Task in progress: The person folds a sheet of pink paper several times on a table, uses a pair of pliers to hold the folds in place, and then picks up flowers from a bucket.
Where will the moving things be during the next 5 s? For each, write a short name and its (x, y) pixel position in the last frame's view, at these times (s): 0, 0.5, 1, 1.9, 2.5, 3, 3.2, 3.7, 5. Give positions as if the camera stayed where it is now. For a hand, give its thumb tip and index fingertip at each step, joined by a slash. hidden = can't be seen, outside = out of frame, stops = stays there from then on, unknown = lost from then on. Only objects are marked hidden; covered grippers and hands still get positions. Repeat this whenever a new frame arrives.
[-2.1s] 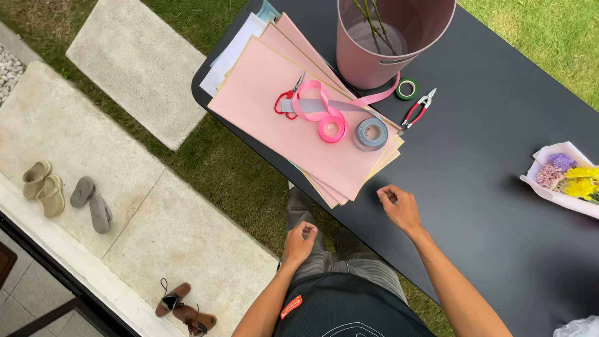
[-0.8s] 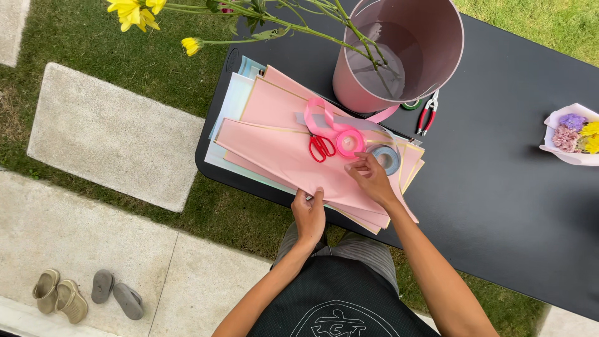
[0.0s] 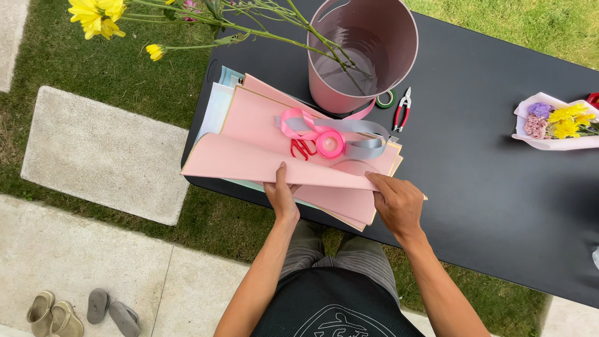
pink wrapping paper sheet with gold border: (301, 174) (361, 197) (526, 197) (449, 200) (456, 188) (437, 197) (436, 197) (434, 196) (444, 201)
left hand: (284, 162)/(278, 163) (345, 183)/(340, 181) (530, 181)/(511, 174) (428, 201)/(416, 191) (477, 245)/(460, 227) (461, 241)/(457, 236) (461, 246)/(457, 239) (456, 245)/(450, 238) (370, 234)/(367, 230)
right hand: (379, 182)/(368, 178) (454, 204)/(447, 200) outside (485, 250)/(508, 242) (479, 248)/(479, 247) (471, 257)/(463, 255) (464, 258)/(461, 255) (466, 254)/(463, 253) (511, 248)/(507, 246)

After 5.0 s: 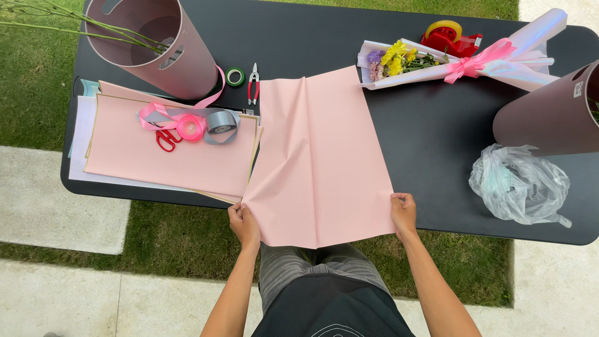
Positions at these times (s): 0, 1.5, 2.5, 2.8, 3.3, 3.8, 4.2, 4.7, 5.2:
pink wrapping paper sheet with gold border: (316, 164) (363, 163) (335, 158) (352, 145) (350, 148) (343, 140) (356, 147) (371, 138) (389, 138)
wrapped flower bouquet with pink bow: (454, 66) (454, 66) (454, 66) (454, 66) (459, 70) (447, 79) (420, 66) (437, 149) (486, 198)
left hand: (243, 207)/(244, 205) (364, 200)/(362, 194) (307, 185)/(302, 149) (338, 178)/(341, 158) (349, 174)/(336, 155) (348, 179)/(333, 149) (343, 177)/(342, 147) (353, 194)/(360, 176) (367, 196)/(375, 175)
right hand: (394, 196)/(393, 195) (382, 209)/(384, 204) (386, 175)/(380, 163) (421, 149)/(415, 140) (468, 85)/(464, 60) (458, 82)/(450, 69) (424, 76)/(422, 61) (434, 164)/(444, 158) (468, 220)/(481, 213)

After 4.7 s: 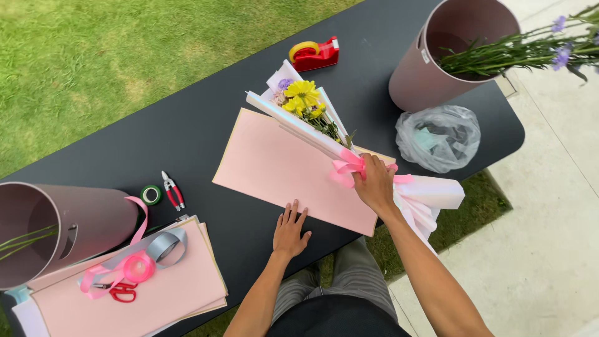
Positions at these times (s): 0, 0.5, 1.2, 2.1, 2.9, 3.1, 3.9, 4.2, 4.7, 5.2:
pink wrapping paper sheet with gold border: (295, 173) (311, 163) (337, 154) (349, 156) (350, 157) (347, 156) (298, 186) (297, 176) (291, 177) (280, 184)
wrapped flower bouquet with pink bow: (348, 159) (411, 175) (477, 201) (464, 157) (473, 150) stops
left hand: (310, 232)/(307, 211) (323, 224)/(320, 200) (337, 214)/(335, 191) (342, 210)/(338, 194) (344, 206)/(339, 193) (338, 204)/(326, 194) (294, 230)/(287, 229) (287, 216)/(281, 214) (269, 218)/(261, 213) (235, 241)/(218, 239)
right hand: (354, 171)/(360, 161) (411, 199)/(416, 188) (465, 215)/(476, 212) (454, 169)/(469, 159) (450, 162)/(485, 144) (432, 179)/(433, 176) (351, 199)/(355, 189) (345, 193)/(349, 191) (279, 243)/(279, 233) (335, 206)/(334, 184)

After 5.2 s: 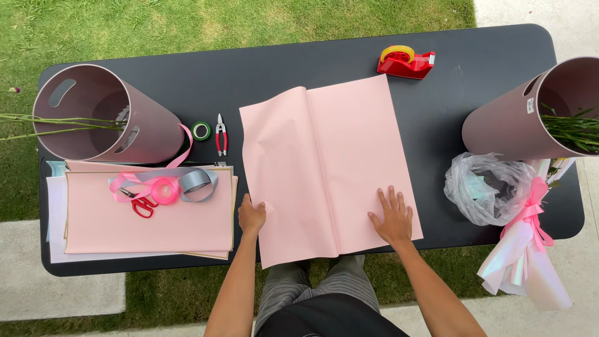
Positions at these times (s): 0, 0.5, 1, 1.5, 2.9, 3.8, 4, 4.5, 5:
pink wrapping paper sheet with gold border: (325, 170) (332, 169) (344, 169) (340, 168) (339, 170) (337, 169) (337, 168) (332, 167) (329, 165)
left hand: (262, 205)/(247, 196) (299, 219)/(292, 189) (294, 221)/(287, 193) (289, 228)/(278, 199) (294, 229)/(287, 207) (347, 195)/(350, 173) (347, 196)/(349, 175) (348, 197)/(350, 176) (359, 191)/(358, 172)
right hand: (369, 213)/(376, 192) (359, 221)/(375, 194) (373, 221)/(392, 194) (386, 214)/(408, 194) (402, 214)/(429, 203) (408, 179)/(422, 176) (412, 163)/(418, 163) (397, 163)/(397, 163) (384, 164)/(383, 165)

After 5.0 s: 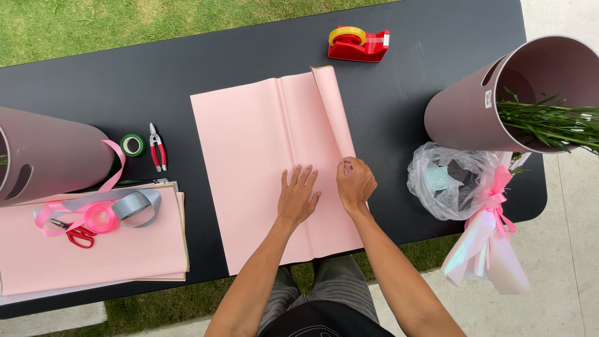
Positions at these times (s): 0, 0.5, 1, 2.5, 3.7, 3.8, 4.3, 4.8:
pink wrapping paper sheet with gold border: (284, 168) (284, 172) (286, 171) (280, 173) (284, 170) (286, 168) (287, 167) (268, 170)
left hand: (319, 193)/(317, 172) (333, 181)/(328, 167) (336, 167)/(333, 164) (324, 168)/(324, 166) (330, 171)/(318, 158) (334, 168)/(325, 155) (334, 165)/(334, 156) (294, 189)/(292, 167)
right hand: (342, 163)/(342, 163) (338, 167)/(340, 161) (338, 169)/(341, 164) (327, 179)/(333, 169) (356, 174)/(363, 158) (345, 169)/(359, 157) (363, 172)/(363, 167) (308, 178)/(306, 172)

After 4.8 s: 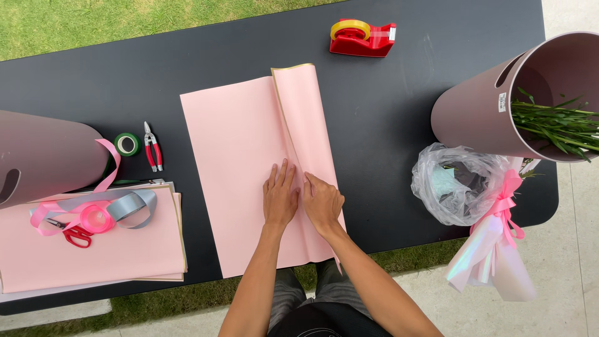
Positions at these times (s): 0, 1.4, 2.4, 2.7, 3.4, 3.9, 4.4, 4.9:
left hand: (296, 191)/(294, 167) (298, 176)/(293, 168) (302, 166)/(297, 163) (299, 166)/(296, 163) (310, 167)/(300, 160) (296, 164)/(293, 172) (305, 161)/(297, 166) (309, 159)/(307, 158)
right hand: (310, 180)/(309, 175) (310, 183)/(313, 177) (310, 176)/(310, 179) (315, 173)/(313, 176) (312, 174)/(315, 170) (308, 192)/(313, 182) (320, 194)/(316, 176) (321, 181)/(319, 172)

